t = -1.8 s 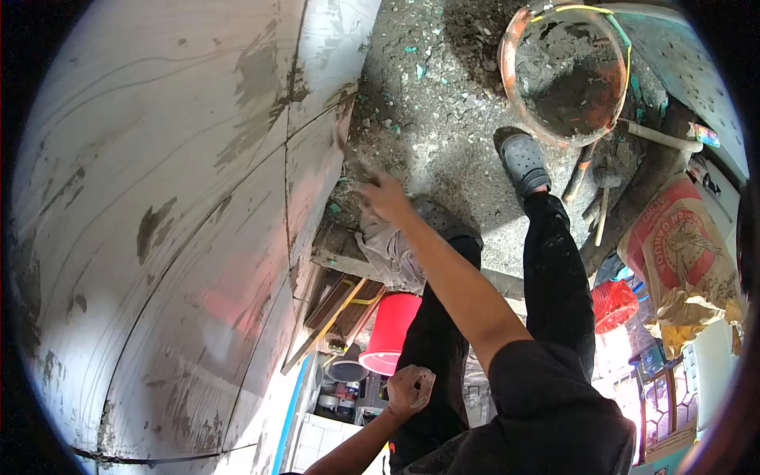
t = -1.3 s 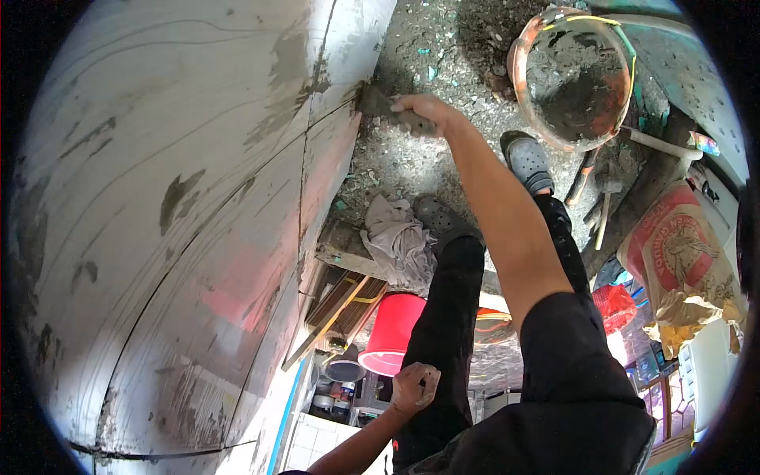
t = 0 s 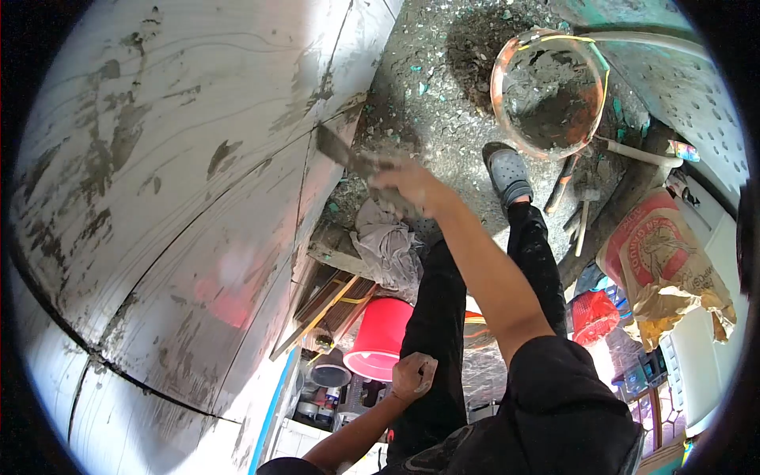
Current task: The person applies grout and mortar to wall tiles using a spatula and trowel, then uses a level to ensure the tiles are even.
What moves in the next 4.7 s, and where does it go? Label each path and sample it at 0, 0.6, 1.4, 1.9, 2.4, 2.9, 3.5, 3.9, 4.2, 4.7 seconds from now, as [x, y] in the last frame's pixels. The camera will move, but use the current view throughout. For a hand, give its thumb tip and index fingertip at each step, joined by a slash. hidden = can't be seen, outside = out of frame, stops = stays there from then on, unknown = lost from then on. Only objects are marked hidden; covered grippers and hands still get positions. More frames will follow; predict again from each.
mortar-covered metal trowel: [354, 162] [361, 177] [536, 129] [518, 99] [466, 63] [389, 41] [410, 26] [384, 45] [413, 37] [416, 35]
left hand: [432, 362]/[429, 364] [439, 360]/[435, 364] [447, 361]/[444, 364] [461, 355]/[458, 358] [462, 354]/[458, 357] [412, 343]/[408, 347] [420, 340]/[416, 344] [421, 337]/[418, 342] [420, 340]/[417, 343] [428, 341]/[425, 345]
right hand: [373, 178]/[365, 159] [360, 191]/[360, 182] [533, 149]/[529, 143] [526, 97]/[527, 103] [479, 82]/[468, 74] [384, 63]/[396, 48] [417, 31]/[414, 30] [379, 74]/[387, 55] [413, 41]/[411, 43] [419, 44]/[417, 31]

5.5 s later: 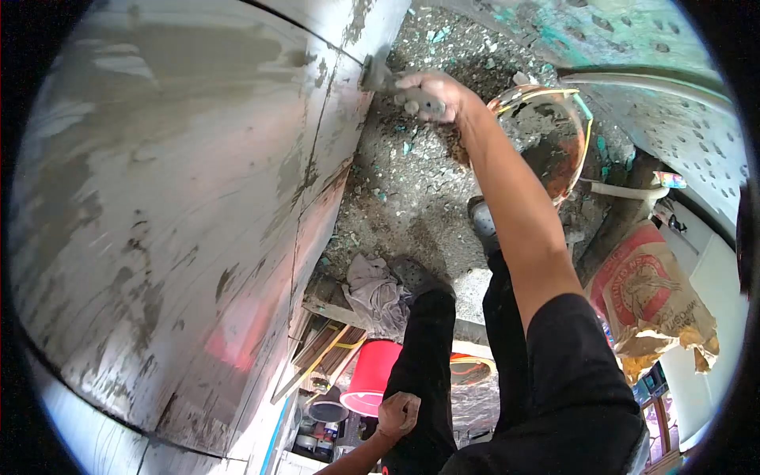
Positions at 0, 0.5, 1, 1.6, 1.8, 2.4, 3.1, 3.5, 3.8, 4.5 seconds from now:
mortar-covered metal trowel: [394, 85] [344, 139] [373, 111] [356, 99] [342, 156] [364, 165] [341, 201] [397, 282] [526, 165] [534, 182]
left hand: [415, 400]/[413, 402] [421, 401]/[419, 404] [427, 401]/[425, 404] [435, 402]/[431, 406] [436, 402]/[431, 407] [437, 406]/[432, 409] [432, 407]/[428, 409] [429, 408]/[424, 412] [451, 406]/[448, 409] [465, 405]/[466, 405]
right hand: [398, 83]/[391, 84] [346, 162]/[351, 135] [382, 130]/[378, 110] [352, 126]/[347, 109] [342, 190]/[340, 157] [369, 198]/[369, 172] [351, 233]/[349, 215] [402, 312]/[399, 296] [536, 184]/[534, 174] [551, 189]/[541, 182]

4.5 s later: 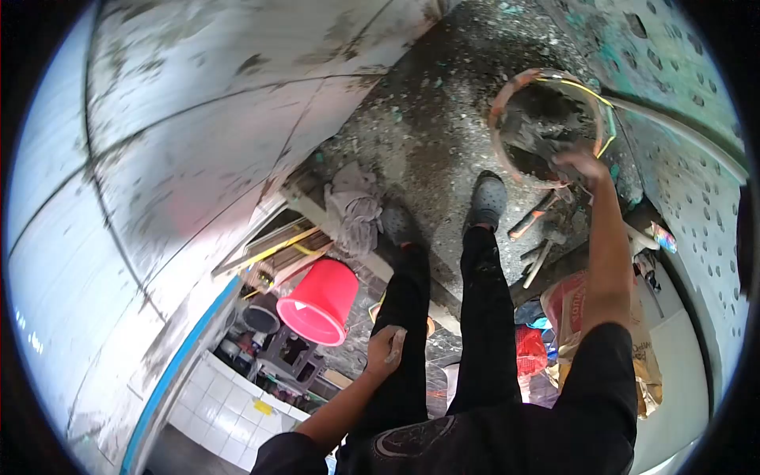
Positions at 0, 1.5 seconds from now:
mortar-covered metal trowel: [544, 148] [316, 139]
left hand: [402, 333]/[403, 334] [382, 361]/[377, 366]
right hand: [557, 159]/[550, 154] [320, 158]/[327, 135]

